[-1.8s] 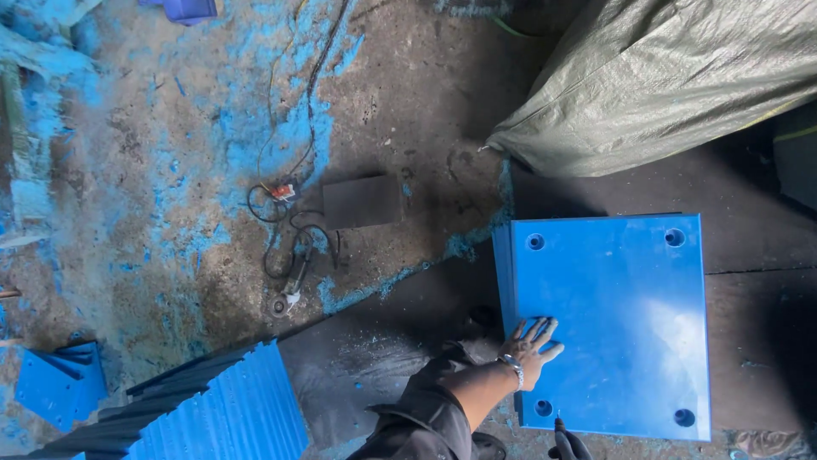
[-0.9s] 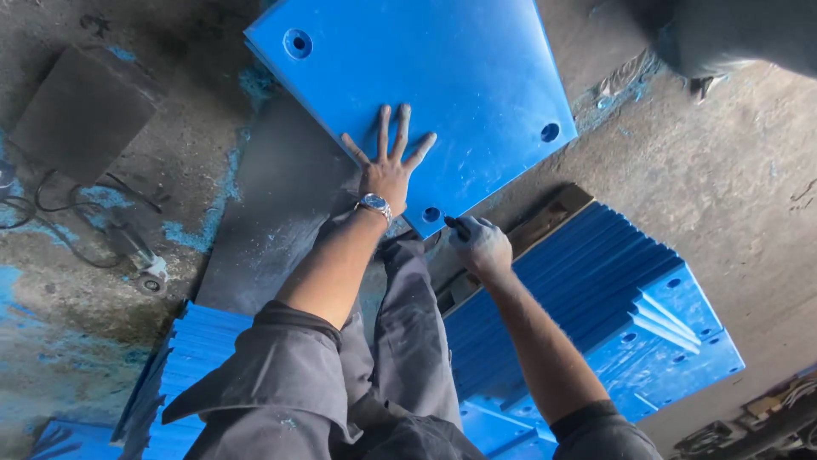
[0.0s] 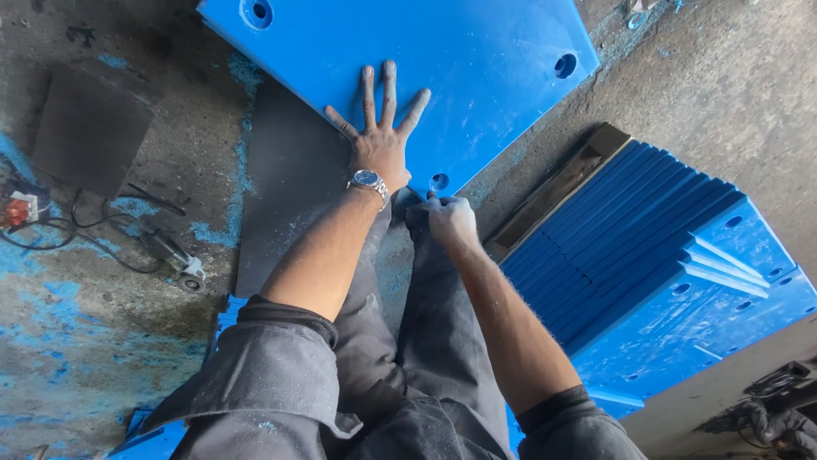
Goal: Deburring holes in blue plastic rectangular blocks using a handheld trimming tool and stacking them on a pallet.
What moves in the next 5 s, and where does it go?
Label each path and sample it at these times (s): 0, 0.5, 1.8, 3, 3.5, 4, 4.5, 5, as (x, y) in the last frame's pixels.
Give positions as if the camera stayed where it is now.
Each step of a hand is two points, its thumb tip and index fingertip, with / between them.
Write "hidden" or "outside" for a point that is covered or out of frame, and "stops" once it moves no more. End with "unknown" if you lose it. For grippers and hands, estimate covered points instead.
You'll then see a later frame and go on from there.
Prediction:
black handheld deburring tool: (434, 201) (447, 205) (587, 93) (596, 61) (465, 27) outside (283, 45) outside
left hand: (405, 169)/(430, 91) (412, 181)/(429, 92) (439, 180)/(438, 82) (460, 169)/(436, 74) (376, 101)/(261, 56) (371, 98)/(296, 106) stops
right hand: (432, 196)/(434, 208) (454, 196)/(445, 198) (583, 98)/(590, 96) (597, 55)/(593, 74) (465, 34)/(469, 22) (250, 8)/outside (280, 51)/(309, 44) outside

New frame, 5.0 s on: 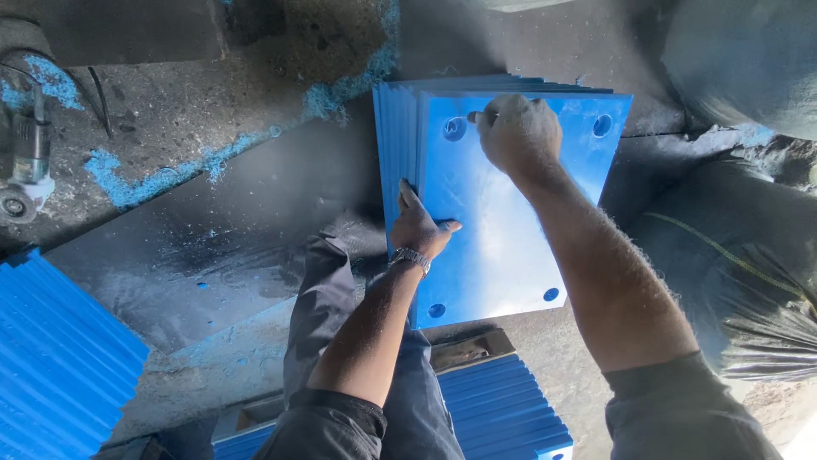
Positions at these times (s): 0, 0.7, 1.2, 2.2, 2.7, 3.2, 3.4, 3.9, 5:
black handheld deburring tool: (477, 118) (630, 125) (628, 144) (569, 256) (457, 324) (448, 396) outside outside (466, 339)
blue plastic plate with four holes: (508, 211) (508, 211) (508, 211) (508, 211) (516, 202) (465, 279) (468, 325) outside outside
left hand: (459, 226)/(396, 183) (503, 213)/(507, 176) (504, 213)/(510, 178) (510, 208)/(513, 174) (446, 133)/(455, 100) (376, 186)/(344, 182) (389, 194)/(373, 197) (515, 444)/(496, 412) (437, 284)/(481, 245)
right hand: (478, 116)/(488, 123) (622, 134)/(638, 126) (620, 140)/(630, 149) (562, 260)/(570, 256) (451, 308)/(439, 323) (437, 399)/(440, 396) outside outside (463, 350)/(470, 334)

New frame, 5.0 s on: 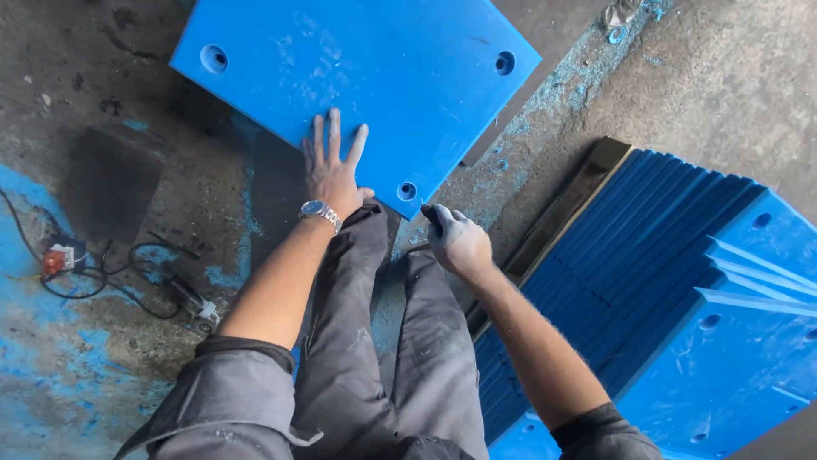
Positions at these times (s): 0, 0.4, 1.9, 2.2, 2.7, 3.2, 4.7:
black handheld deburring tool: (433, 217) (411, 190) (440, 216) (523, 115) (515, 49) (514, 84) outside
left hand: (373, 193)/(363, 127) (372, 191)/(371, 116) (377, 188)/(373, 108) (406, 180)/(373, 99) (425, 163)/(370, 85) (427, 162)/(374, 85) (290, 73)/outside
right hand: (434, 229)/(439, 208) (411, 200)/(418, 184) (445, 204)/(436, 200) (517, 117)/(521, 115) (517, 53)/(530, 47) (509, 81)/(520, 103) outside

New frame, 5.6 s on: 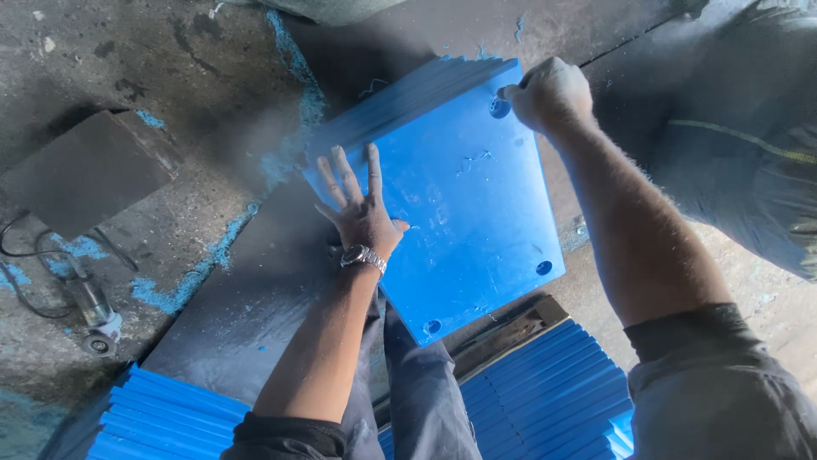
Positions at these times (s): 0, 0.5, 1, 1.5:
black handheld deburring tool: (511, 92) (473, 163) (351, 179) (360, 208)
left hand: (407, 224)/(365, 145) (407, 230)/(342, 174) (392, 248)/(339, 231) (391, 245)/(346, 238)
right hand: (500, 91)/(526, 102) (465, 168)/(487, 168) (356, 188)/(365, 172) (355, 211)/(379, 216)

